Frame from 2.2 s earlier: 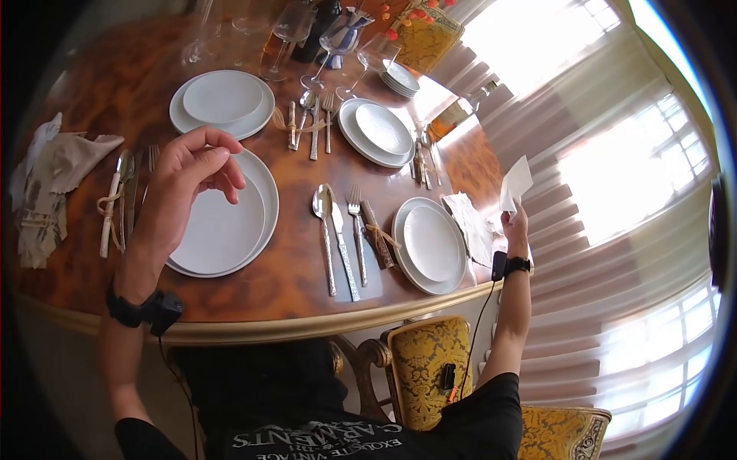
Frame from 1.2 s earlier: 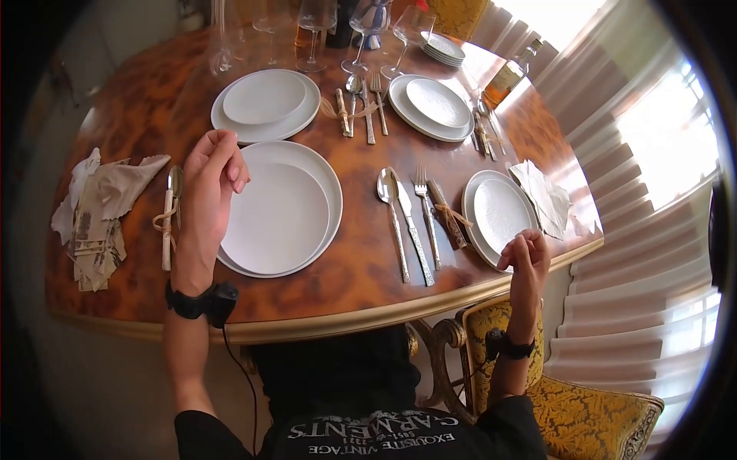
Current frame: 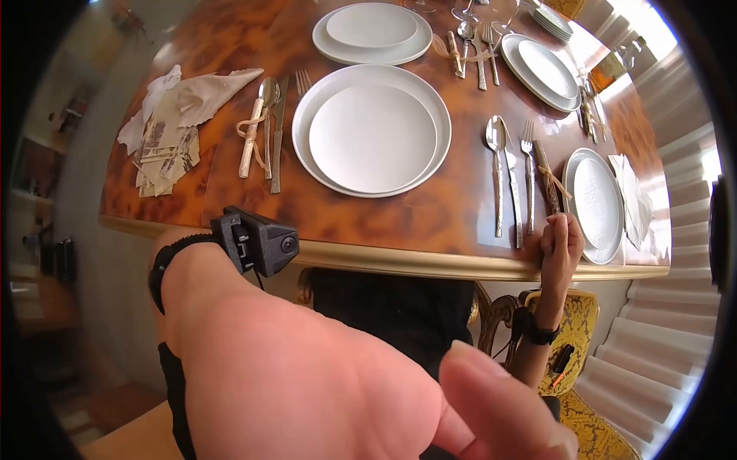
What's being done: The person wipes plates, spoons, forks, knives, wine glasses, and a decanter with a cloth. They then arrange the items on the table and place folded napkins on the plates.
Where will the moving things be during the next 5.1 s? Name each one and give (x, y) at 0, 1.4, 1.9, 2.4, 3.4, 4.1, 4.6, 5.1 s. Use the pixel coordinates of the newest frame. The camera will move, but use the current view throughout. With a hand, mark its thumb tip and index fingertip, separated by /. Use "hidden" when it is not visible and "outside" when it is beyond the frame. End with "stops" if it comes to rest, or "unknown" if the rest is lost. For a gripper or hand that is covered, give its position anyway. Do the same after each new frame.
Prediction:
small white plate: (372, 138) (372, 138) (372, 138) (375, 141) (533, 176) (524, 138) (512, 133) (500, 146)
small white plate: (371, 25) (371, 25) (371, 25) (371, 25) (373, 24) (431, 20) (452, 93) (454, 170)
left hand: (488, 458)/(462, 410) (277, 1)/outside (317, 72)/(313, 75) (339, 105)/(335, 103) (344, 23)/(337, 27) (385, 16)/(395, 11) (443, 81)/(453, 75) (462, 101)/(478, 107)
right hand: (562, 215)/(548, 222) (565, 212)/(553, 219) (523, 188)/(520, 201) (434, 125)/(436, 110) (583, 201)/(566, 188) (584, 172)/(567, 155) (567, 159)/(554, 140) (557, 170)/(548, 164)

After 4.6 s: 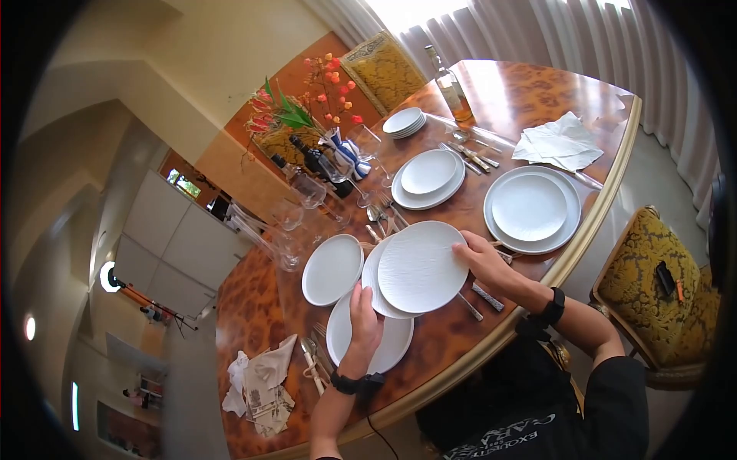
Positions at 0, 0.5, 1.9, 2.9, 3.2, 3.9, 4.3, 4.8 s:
small white plate: (423, 267) (430, 275) (412, 279) (403, 318) (409, 320) hidden hidden (355, 289)
small white plate: (380, 282) (418, 316) hidden hidden hidden hidden hidden hidden
small white plate: (529, 207) (529, 207) (512, 200) (425, 276) (415, 275) (373, 264) (363, 263) (363, 274)
small white plate: (428, 171) (428, 171) (428, 171) (428, 171) (428, 171) (428, 172) (418, 171) (361, 240)
left hand: (366, 286)/(372, 272) (382, 286)/(396, 275) (381, 291)/(390, 279) (372, 289)/(388, 277) (364, 285)/(387, 276) (344, 284)/(351, 271) (334, 284)/(341, 273) (320, 284)/(339, 273)
right hand: (453, 244)/(444, 239) (462, 252)/(462, 249) (543, 180)/(542, 190) (450, 256)/(447, 247) (441, 256)/(440, 246) (443, 166)/(456, 169) (429, 166)/(433, 170) (372, 222)/(376, 225)

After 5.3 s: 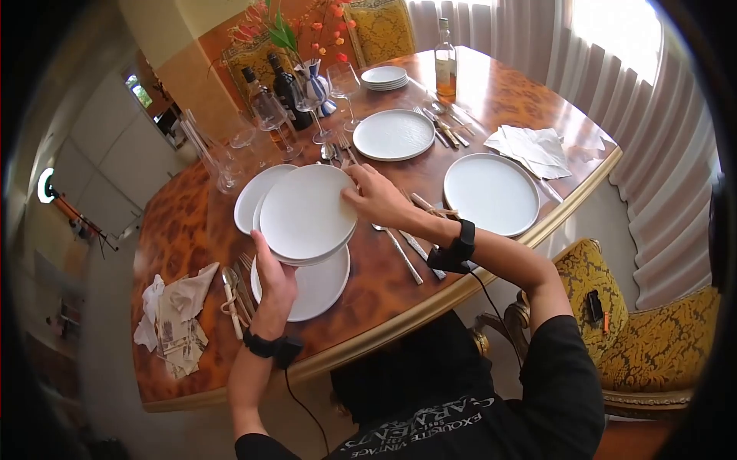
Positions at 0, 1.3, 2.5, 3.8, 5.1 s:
small white plate: (307, 212) (345, 239) (362, 255) (379, 266) (483, 92)
left hand: (251, 230)/(277, 217) (310, 237)/(314, 227) (330, 257)/(329, 240) (313, 274)/(342, 265) (371, 122)/(384, 129)
right hand: (347, 189)/(346, 171) (373, 229)/(372, 231) (391, 244)/(389, 229) (406, 257)/(406, 251) (497, 105)/(487, 104)

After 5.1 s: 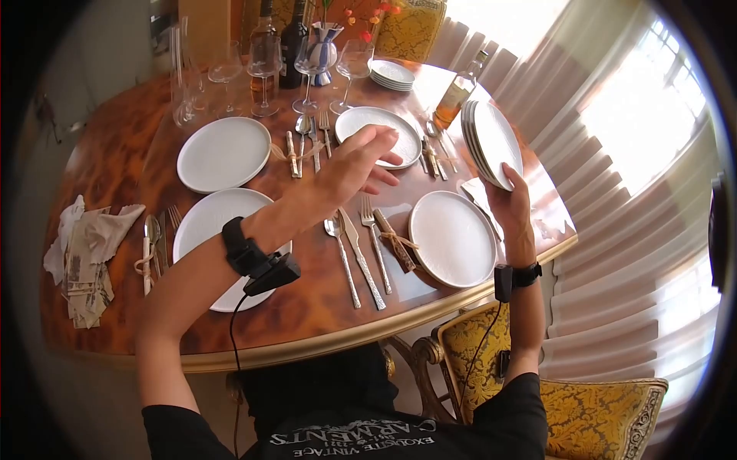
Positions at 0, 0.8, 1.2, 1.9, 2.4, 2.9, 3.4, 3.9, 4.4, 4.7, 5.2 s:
small white plate: (496, 144) (481, 150) stops
large white dinner plate: (228, 245) (228, 245) (228, 245) (228, 245) (228, 245) (231, 245) (211, 240) (249, 157) (370, 120) (372, 129) (373, 132)
large white dinner plate: (453, 238) (453, 238) (453, 238) (453, 238) (453, 240) (458, 206) (392, 140) (388, 139) (379, 145) stops
left hand: (392, 129)/(392, 138) (237, 190)/(263, 199) (241, 213)/(258, 211) (241, 244)/(252, 242) (189, 241)/(177, 222) (175, 241)/(174, 233) (152, 239)/(161, 233) (183, 179)/(196, 174) (331, 127)/(337, 123) (336, 136)/(340, 130) (337, 136)/(344, 136)
right hand: (505, 164)/(494, 157) (486, 157)/(484, 157) (489, 153)/(487, 161) (503, 234)/(503, 240) (493, 250)/(489, 257) (501, 219)/(494, 224) (431, 156)/(422, 161) (430, 154)/(420, 159) (425, 170)/(425, 153) (424, 172)/(423, 155) (426, 173)/(421, 159)

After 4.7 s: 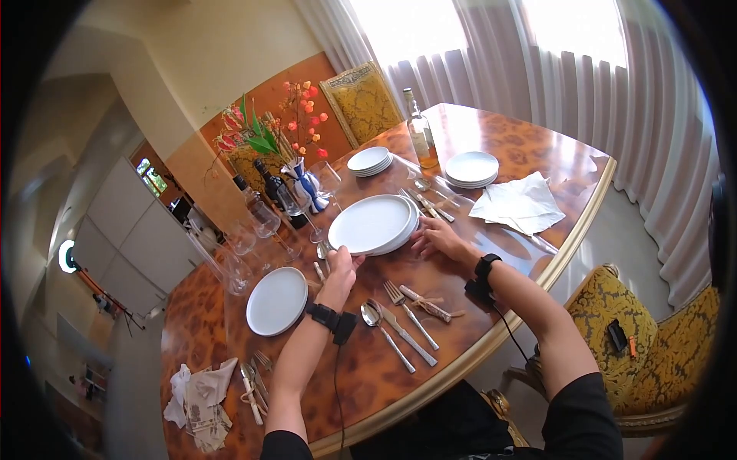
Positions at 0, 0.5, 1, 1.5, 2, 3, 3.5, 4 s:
large white dinner plate: (276, 301) (276, 301) (276, 301) (276, 301) (276, 301) (276, 301) (277, 306) (306, 315)
left hand: (345, 248)/(347, 240) (348, 246)/(354, 242) (362, 249)/(365, 252) (355, 255)/(356, 252) (268, 325)/(276, 334) (273, 344)/(282, 346) (276, 347)/(285, 348) (288, 351)/(298, 361)
right hand: (423, 231)/(418, 217) (423, 232)/(415, 222) (420, 236)/(417, 235) (418, 236)/(417, 235) (417, 237)/(416, 238) (300, 296)/(308, 294) (298, 301)/(298, 291) (330, 303)/(330, 287)

